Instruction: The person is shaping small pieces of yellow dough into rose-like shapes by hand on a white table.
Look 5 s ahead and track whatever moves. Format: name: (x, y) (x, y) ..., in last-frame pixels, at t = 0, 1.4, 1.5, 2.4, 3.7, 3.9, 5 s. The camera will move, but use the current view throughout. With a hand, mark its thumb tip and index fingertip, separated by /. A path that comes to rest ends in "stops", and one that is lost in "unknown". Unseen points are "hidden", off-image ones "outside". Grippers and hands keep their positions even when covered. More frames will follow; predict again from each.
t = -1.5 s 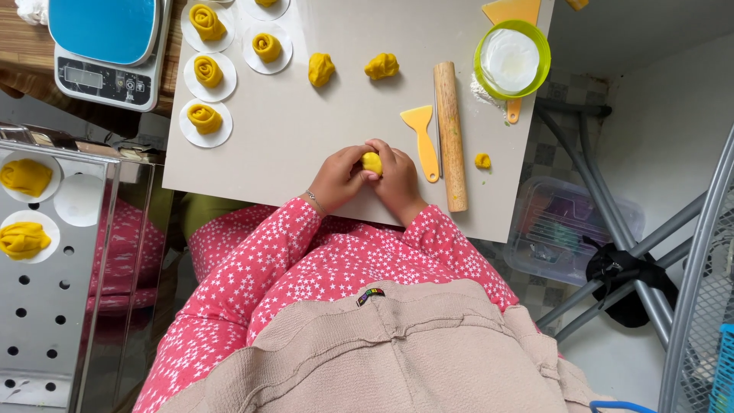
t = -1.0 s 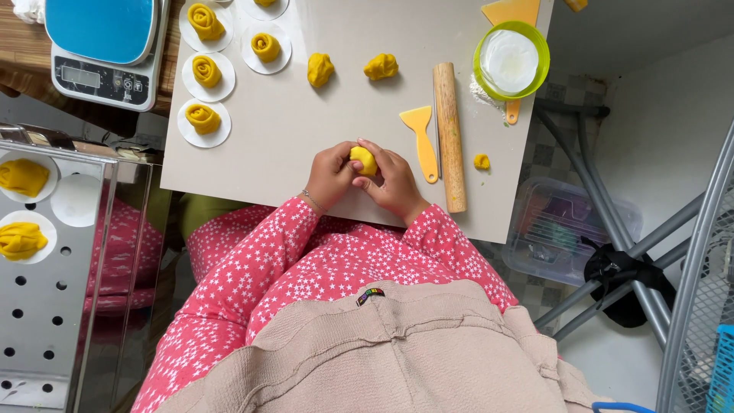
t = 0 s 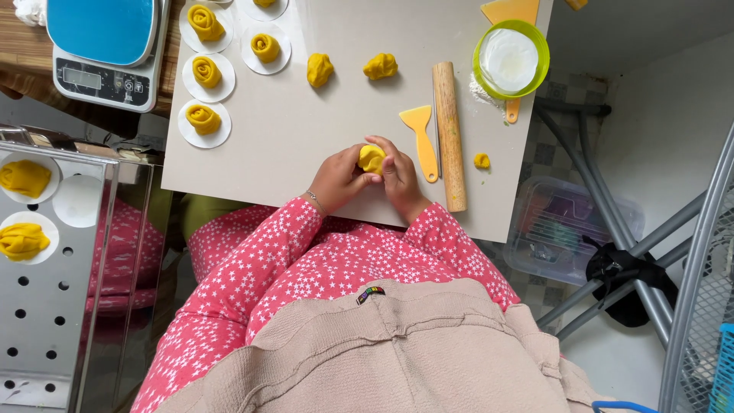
left hand: (379, 178)/(370, 148) (354, 145)/(367, 145) (360, 152)/(370, 138) (363, 160)/(370, 161) (360, 156)/(362, 156) (360, 152)/(362, 145) (369, 161)/(364, 175)
right hand: (393, 157)/(367, 138) (359, 167)/(365, 135) (366, 160)/(370, 133) (361, 163)/(377, 168) (365, 164)/(368, 146) (367, 159)/(370, 153) (378, 163)/(368, 146)

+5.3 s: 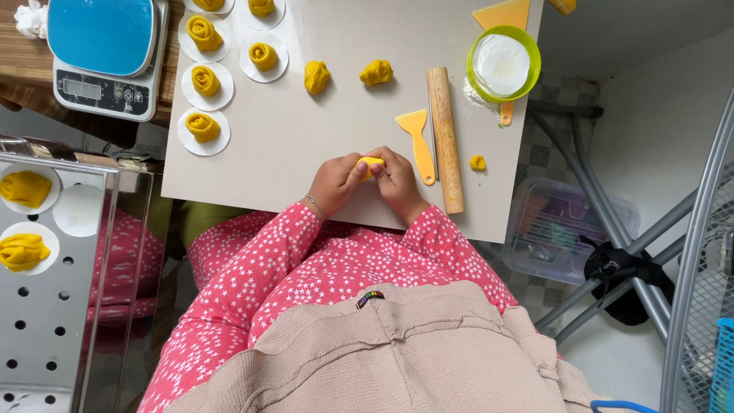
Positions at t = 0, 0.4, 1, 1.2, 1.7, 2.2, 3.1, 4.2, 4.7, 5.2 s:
left hand: (364, 160)/(364, 172) (375, 172)/(366, 156) (364, 156)/(371, 158) (364, 156)/(372, 151) (364, 159)/(370, 140) (374, 175)/(367, 155) (377, 178)/(367, 153) (365, 161)/(364, 152) (365, 161)/(366, 146) (371, 166)/(363, 146)
right hand: (374, 166)/(366, 160) (377, 153)/(369, 155) (368, 168)/(368, 147) (372, 164)/(370, 147) (383, 153)/(375, 137) (358, 174)/(360, 141) (376, 160)/(364, 146) (364, 168)/(365, 151) (375, 154)/(369, 143) (376, 154)/(362, 145)

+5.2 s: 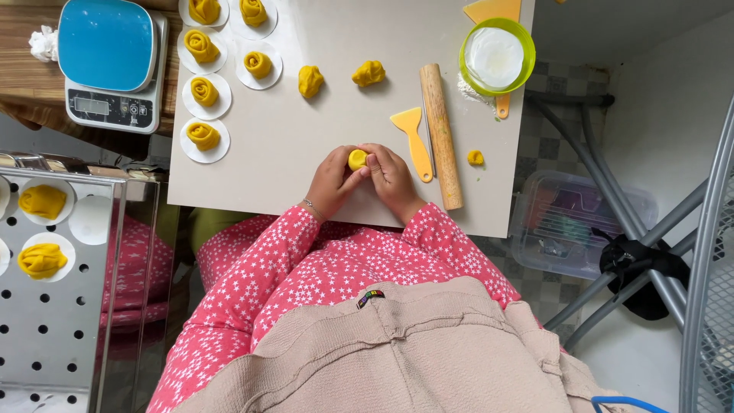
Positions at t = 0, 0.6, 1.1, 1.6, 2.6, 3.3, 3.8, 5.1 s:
left hand: (368, 169)/(360, 149) (360, 163)/(360, 157) (363, 166)/(363, 155) (347, 156)/(347, 140) (363, 166)/(366, 161) (359, 168)/(365, 161) (351, 160)/(367, 162) (349, 159)/(361, 150)
right hand: (371, 157)/(357, 148) (356, 182)/(351, 147) (369, 163)/(354, 147) (366, 166)/(358, 141) (361, 166)/(356, 152) (360, 176)/(355, 146) (361, 170)/(354, 149) (358, 176)/(354, 149)

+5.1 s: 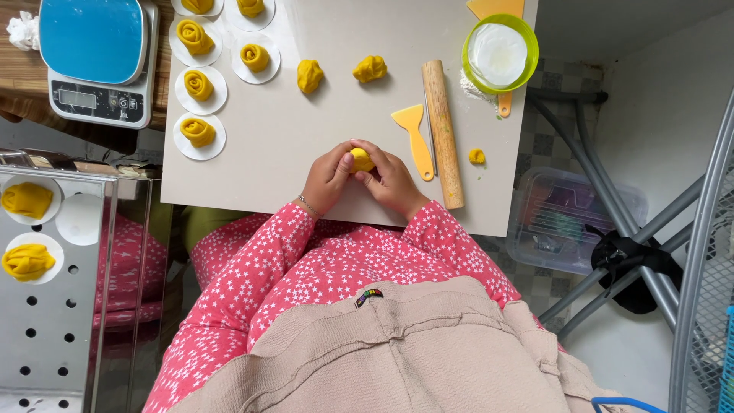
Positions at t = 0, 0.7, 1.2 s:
left hand: (348, 155)/(360, 146) (358, 160)/(368, 152) (362, 163)/(359, 137)
right hand: (357, 172)/(353, 145) (366, 163)/(361, 156) (371, 158)/(361, 135)

